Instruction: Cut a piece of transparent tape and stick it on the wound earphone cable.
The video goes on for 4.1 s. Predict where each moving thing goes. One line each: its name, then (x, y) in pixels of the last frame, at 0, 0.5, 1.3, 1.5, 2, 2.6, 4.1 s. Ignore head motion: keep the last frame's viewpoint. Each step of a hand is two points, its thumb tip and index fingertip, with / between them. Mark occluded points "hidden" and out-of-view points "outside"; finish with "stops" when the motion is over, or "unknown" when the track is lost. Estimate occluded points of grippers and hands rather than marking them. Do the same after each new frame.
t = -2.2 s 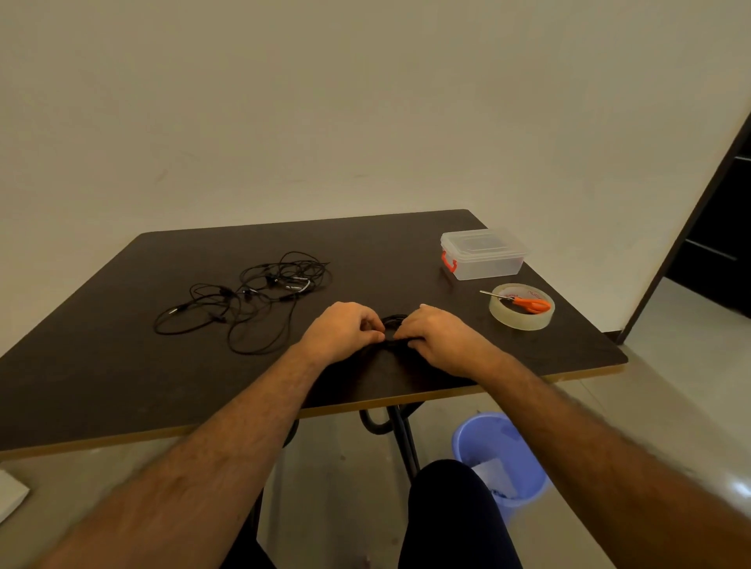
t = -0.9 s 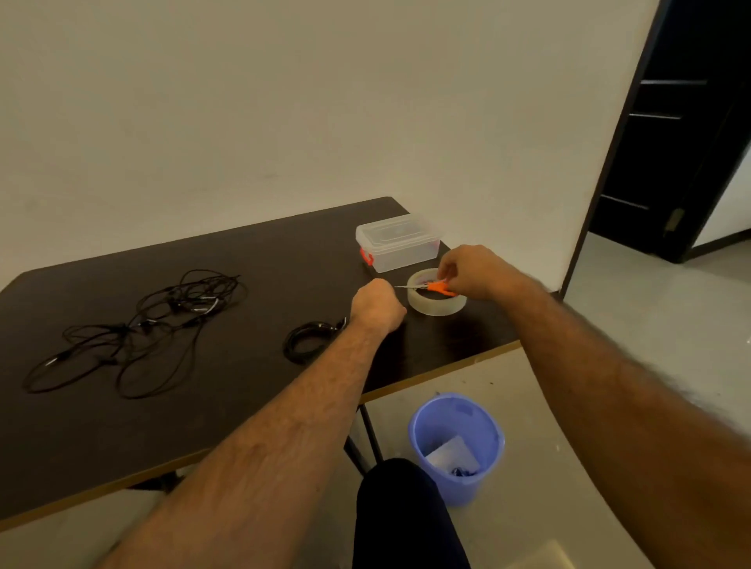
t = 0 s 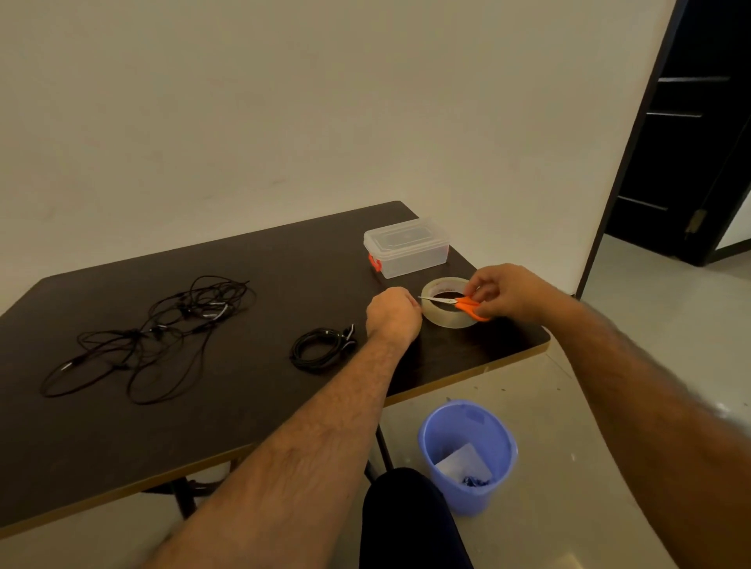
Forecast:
orange-handled scissors: (462, 305) (447, 293) (462, 345) (457, 354) (437, 343) (430, 333) (443, 334)
piece of transparent tape: hidden hidden hidden hidden hidden (408, 314) (368, 304)
left hand: (418, 306)/(418, 307) (396, 315)/(392, 313) (401, 321)/(406, 328) (402, 319)/(405, 327) (403, 318)/(406, 325) (398, 318)/(400, 328) (364, 313)/(366, 315)
right hand: (469, 314)/(463, 296) (450, 301)/(465, 290) (456, 333)/(451, 351) (448, 330)/(443, 366) (431, 311)/(423, 356) (421, 318)/(418, 346) (450, 335)/(460, 311)

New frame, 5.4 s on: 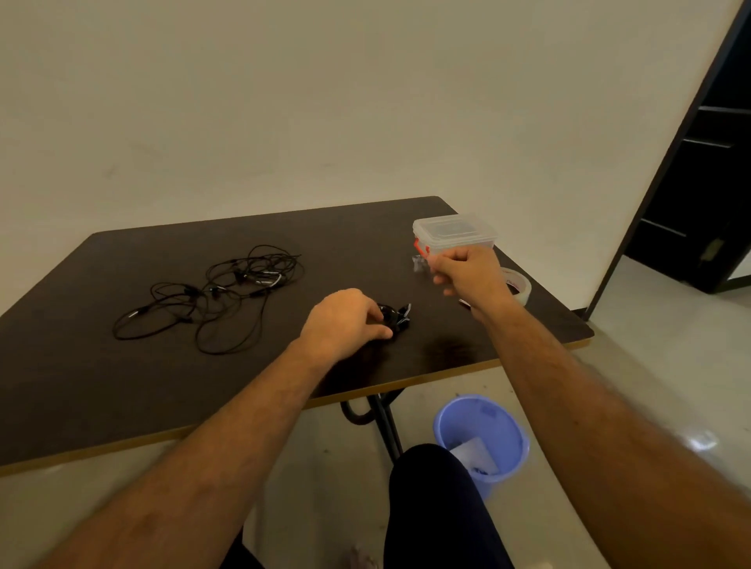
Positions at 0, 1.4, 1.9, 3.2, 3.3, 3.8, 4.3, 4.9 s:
coiled black earphone cable: (391, 321) (392, 344) (389, 374) hidden hidden hidden hidden hidden
piece of transparent tape: (420, 263) (368, 277) (366, 261) (404, 207) (378, 222) (357, 211) (346, 209) (354, 218)
left hand: (389, 328)/(381, 316) (392, 296)/(391, 317) (380, 281)/(394, 313) (322, 173)/(347, 245) (334, 171)/(354, 247) (330, 167)/(343, 247) (330, 169)/(355, 250) (335, 183)/(321, 265)
right hand: (432, 256)/(430, 266) (386, 262)/(378, 271) (384, 241)/(375, 253) (396, 160)/(404, 173) (384, 202)/(393, 209) (365, 213)/(375, 209) (348, 199)/(365, 200) (350, 230)/(365, 218)

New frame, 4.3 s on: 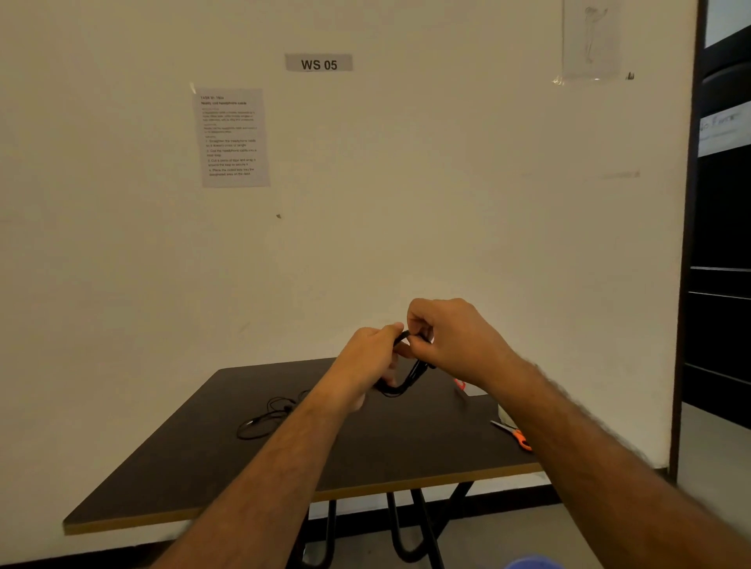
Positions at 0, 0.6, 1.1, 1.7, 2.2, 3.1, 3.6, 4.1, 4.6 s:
coiled black earphone cable: (406, 366) (409, 370) (418, 371) (426, 361) (424, 362) (402, 371) (394, 377) (393, 380) (395, 385)
piece of transparent tape: (405, 338) (408, 342) hidden hidden hidden (405, 357) (406, 355) hidden hidden
left hand: (399, 323)/(408, 354) (401, 328)/(394, 361) (419, 329)/(423, 351) (422, 337)/(417, 340) (420, 331)/(422, 316) (403, 339)/(402, 355) (402, 349)/(398, 372) (397, 348)/(397, 370) (398, 345)/(406, 367)
right hand: (406, 334)/(412, 334) (406, 346)/(412, 342) (410, 332)/(417, 355) (416, 341)/(412, 360) (413, 337)/(409, 356) (409, 361)/(406, 340) (412, 363)/(405, 346) (402, 368)/(398, 349) (399, 356)/(399, 356)

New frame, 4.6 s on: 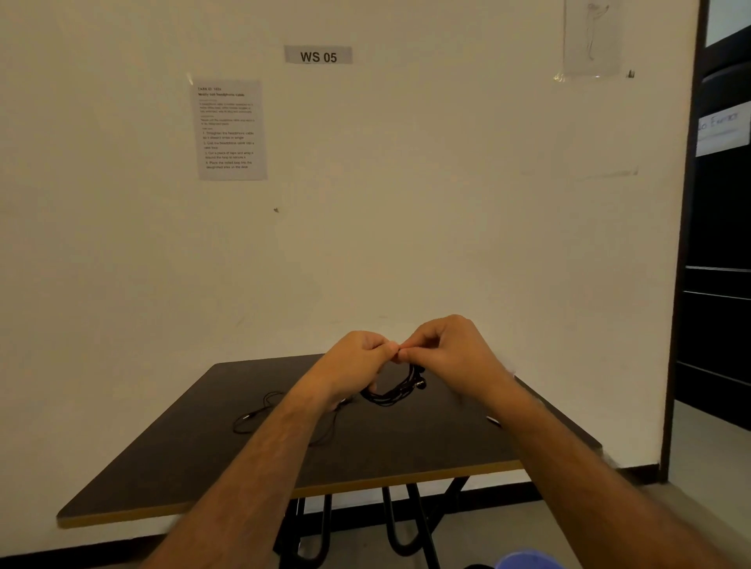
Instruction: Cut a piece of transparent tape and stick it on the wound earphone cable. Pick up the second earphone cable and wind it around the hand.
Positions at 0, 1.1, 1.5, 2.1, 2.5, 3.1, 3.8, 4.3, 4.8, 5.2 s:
coiled black earphone cable: (393, 380) (403, 379) (399, 385) (407, 402) (420, 415) (428, 424) stops
loose black earphone cable: (341, 404) (341, 404) (341, 404) (341, 404) (341, 404) (341, 404) (341, 404) (341, 404) (341, 404) (321, 347)
left hand: (396, 341)/(403, 363) (401, 345)/(408, 363) (401, 351)/(405, 368) (410, 372)/(415, 384) (425, 403)/(427, 405) (420, 429)/(428, 421) (402, 419)/(406, 405) (327, 414)/(328, 405) (316, 379)/(319, 373) (327, 380)/(326, 370)
right hand: (396, 351)/(396, 352) (412, 346)/(407, 342) (402, 359)/(398, 357) (414, 380)/(411, 380) (427, 404)/(426, 402) (435, 427)/(429, 425) (460, 399)/(458, 390) (356, 400)/(356, 396) (351, 368)/(354, 363) (356, 381)/(355, 383)

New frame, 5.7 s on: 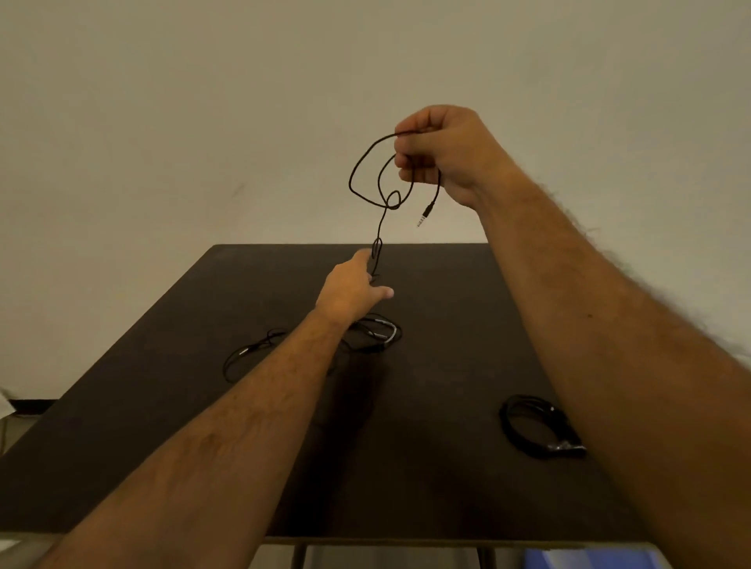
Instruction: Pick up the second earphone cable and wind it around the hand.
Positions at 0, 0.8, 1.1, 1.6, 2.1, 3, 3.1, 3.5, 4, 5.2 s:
loose black earphone cable: (387, 202) (419, 214) (415, 212) (443, 159) (510, 130) hidden hidden hidden hidden hidden
left hand: (390, 289)/(367, 250) (453, 168)/(459, 167) (391, 242)/(389, 205) (441, 187)/(452, 177) (436, 152)/(483, 114) unknown
right hand: (397, 147)/(399, 135) (398, 260)/(399, 244) (439, 169)/(441, 169) (429, 65)/(436, 53) outside unknown

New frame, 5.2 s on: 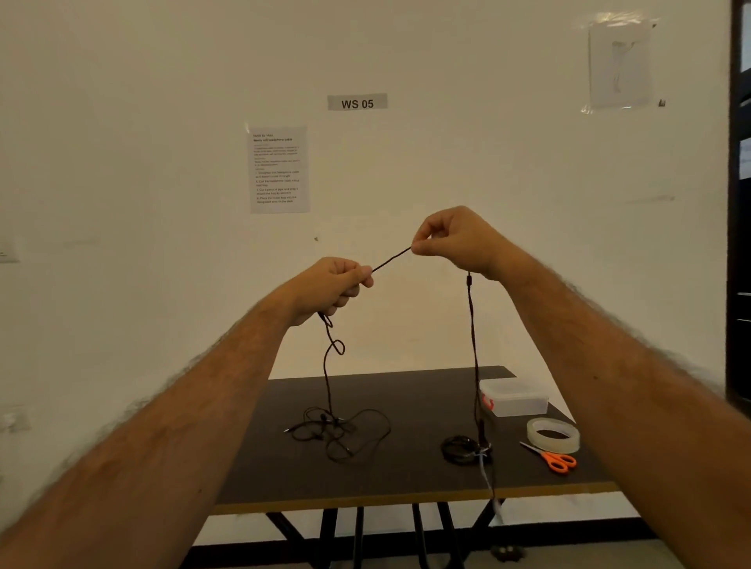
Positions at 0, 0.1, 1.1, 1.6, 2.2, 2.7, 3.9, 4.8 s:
loose black earphone cable: (391, 260) (392, 259) (385, 277) (380, 291) (385, 298) (387, 292) (390, 283) (386, 304)
left hand: (370, 266)/(370, 288) (370, 268)/(369, 290) (376, 276)/(379, 297) (378, 288)/(380, 313) (378, 284)/(376, 302) (371, 316)/(365, 330) (377, 268)/(398, 276) (389, 285)/(383, 311)
right hand: (415, 249)/(419, 251) (417, 256)/(417, 258) (386, 282)/(385, 272) (385, 281)/(388, 286) (391, 288)/(390, 292) (400, 262)/(402, 270) (392, 295)/(393, 304) (387, 302)/(385, 302)

